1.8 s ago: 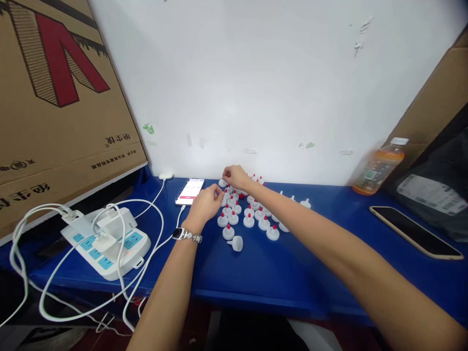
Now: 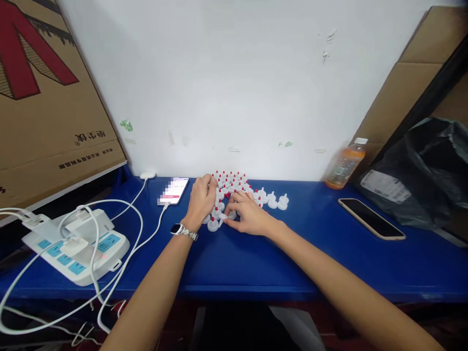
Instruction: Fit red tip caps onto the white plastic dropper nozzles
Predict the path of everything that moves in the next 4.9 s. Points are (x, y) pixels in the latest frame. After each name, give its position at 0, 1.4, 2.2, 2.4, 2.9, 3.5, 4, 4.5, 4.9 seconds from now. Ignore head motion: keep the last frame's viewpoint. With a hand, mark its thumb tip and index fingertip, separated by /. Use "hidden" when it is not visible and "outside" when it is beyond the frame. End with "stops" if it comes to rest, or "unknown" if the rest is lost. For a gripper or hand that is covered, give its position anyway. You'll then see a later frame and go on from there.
white dropper nozzle: (222, 217) (216, 193) (227, 198) (227, 197) (226, 196) (230, 196) (257, 183) (258, 187) hidden
white dropper nozzle: hidden hidden hidden hidden hidden hidden (266, 197) (266, 196) (248, 191)
left hand: (214, 179)/(216, 189) (227, 192)/(218, 201) (235, 197)/(235, 198) (236, 197)/(234, 192) (234, 196)/(233, 182) (241, 200)/(232, 176) (252, 187)/(249, 187) (257, 192)/(253, 192) (250, 198)/(249, 190)
right hand: (224, 221)/(227, 218) (226, 187)/(227, 188) (228, 188)/(237, 192) (228, 187)/(238, 192) (228, 189)/(242, 191) (235, 188)/(246, 191) (256, 180)/(254, 179) (264, 193)/(264, 194) (248, 182)/(250, 185)

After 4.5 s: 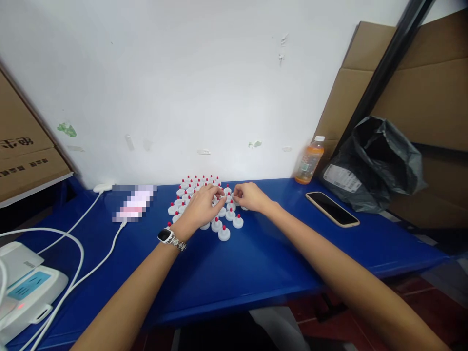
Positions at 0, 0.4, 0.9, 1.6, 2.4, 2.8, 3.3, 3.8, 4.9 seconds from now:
white dropper nozzle: (236, 201) (212, 199) (183, 201) (184, 202) (194, 206) (195, 209) (197, 209) (227, 191) hidden
white dropper nozzle: (234, 195) (234, 195) (234, 195) (234, 195) (234, 195) (234, 195) (234, 195) (234, 195) (217, 190)
left hand: (226, 198)/(224, 198) (218, 205)/(217, 197) (190, 204)/(190, 201) (191, 205)/(191, 203) (200, 212)/(200, 207) (200, 215)/(199, 211) (203, 212)/(198, 215) (216, 198)/(215, 197) (219, 199)/(216, 187)
right hand: (236, 198)/(236, 198) (213, 189)/(216, 192) (210, 203)/(209, 205) (200, 200)/(201, 199) (196, 199)/(199, 199) (199, 200)/(206, 201) (195, 206)/(205, 206) (235, 173)/(234, 174) (222, 186)/(221, 188)

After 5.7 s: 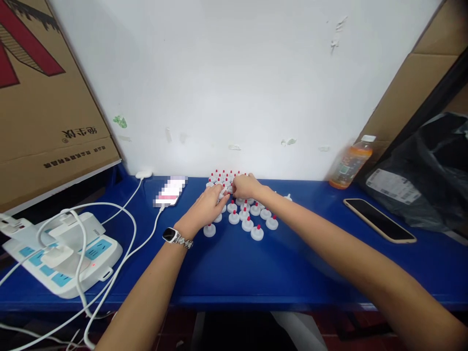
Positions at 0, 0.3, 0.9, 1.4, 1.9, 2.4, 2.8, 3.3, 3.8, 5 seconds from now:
white dropper nozzle: (223, 192) (227, 191) (230, 195) (233, 194) (269, 186) hidden hidden hidden hidden hidden
white dropper nozzle: (276, 204) (276, 204) (276, 204) (276, 204) (276, 204) (276, 204) (264, 194) (219, 189) (223, 192) (232, 196)
red tip cap: hidden (232, 180) (231, 186) (233, 183) (268, 178) hidden hidden hidden hidden hidden
left hand: (228, 195)/(224, 200) (232, 195)/(227, 199) (238, 198)/(236, 194) (242, 198)/(238, 177) (254, 188)/(253, 183) (253, 196)/(253, 194) (261, 201)/(260, 190) (227, 192)/(223, 194) (230, 194)/(225, 198) (241, 201)/(241, 189)
right hand: (236, 194)/(236, 194) (231, 181)/(231, 182) (230, 184)/(237, 190) (234, 184)/(241, 189) (268, 183)/(267, 183) (270, 187)/(271, 188) (269, 192)/(270, 194) (235, 186)/(236, 188) (233, 191)/(238, 189) (234, 187)/(243, 193)

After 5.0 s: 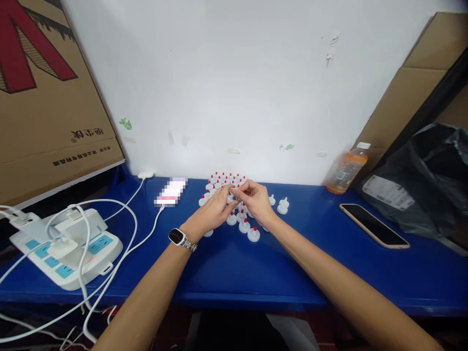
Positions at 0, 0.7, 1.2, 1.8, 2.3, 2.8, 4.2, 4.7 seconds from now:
white dropper nozzle: (282, 209) (282, 207) (282, 206) (254, 195) (217, 194) (218, 194) (235, 196) (237, 201)
red tip cap: hidden hidden hidden hidden hidden (227, 191) (240, 190) (240, 195)
left hand: (239, 202)/(239, 191) (224, 194)/(224, 194) (266, 199)/(263, 203) (260, 201)/(260, 196) (223, 198)/(220, 199) (222, 197)/(220, 199) (233, 206)/(232, 198) (232, 204)/(232, 204)
right hand: (232, 189)/(240, 195) (235, 193)/(235, 194) (283, 203)/(283, 202) (262, 189)/(262, 193) (229, 194)/(229, 193) (226, 195)/(228, 195) (240, 190)/(244, 194) (243, 194)/(245, 197)

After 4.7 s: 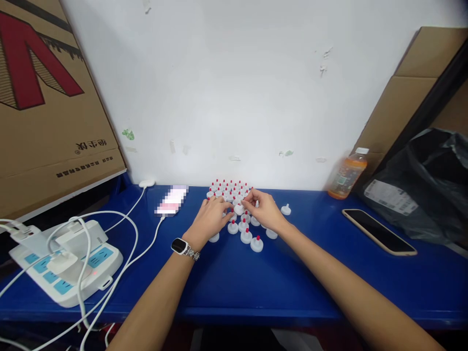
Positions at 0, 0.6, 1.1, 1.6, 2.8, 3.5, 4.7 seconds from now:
white dropper nozzle: (286, 210) (286, 210) (284, 207) (231, 202) (214, 202) (214, 203) (222, 204)
left hand: (234, 212)/(234, 212) (236, 210)/(232, 211) (282, 208)/(278, 208) (238, 205)/(234, 206) (221, 203)/(218, 208) (221, 204)/(218, 208) (227, 207)/(225, 210)
right hand: (244, 202)/(247, 205) (243, 208)/(244, 208) (287, 203)/(285, 206) (250, 195)/(248, 199) (230, 205)/(231, 207) (226, 203)/(225, 204) (237, 204)/(236, 208)

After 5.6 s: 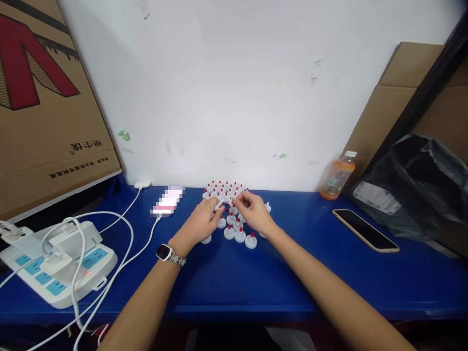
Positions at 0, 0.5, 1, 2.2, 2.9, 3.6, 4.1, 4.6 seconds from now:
white dropper nozzle: (218, 206) (227, 207) (221, 200) hidden hidden hidden hidden hidden
white dropper nozzle: (267, 208) (267, 208) (267, 208) (269, 206) (218, 201) (216, 201) (230, 210) (233, 213)
red tip cap: (233, 201) (231, 200) (225, 193) hidden hidden hidden hidden hidden
red tip cap: hidden hidden hidden hidden hidden (224, 200) (234, 202) (233, 205)
left hand: (224, 208)/(220, 213) (232, 212)/(232, 204) (225, 207)/(219, 187) (255, 204)/(253, 208) (223, 204)/(222, 200) (219, 205)/(217, 212) (232, 216)/(231, 219) (239, 218)/(236, 214)
right hand: (234, 200)/(235, 206) (232, 197)/(235, 206) (224, 193)/(228, 198) (271, 205)/(270, 201) (232, 194)/(231, 199) (224, 201)/(225, 202) (233, 202)/(240, 206) (231, 206)/(240, 208)

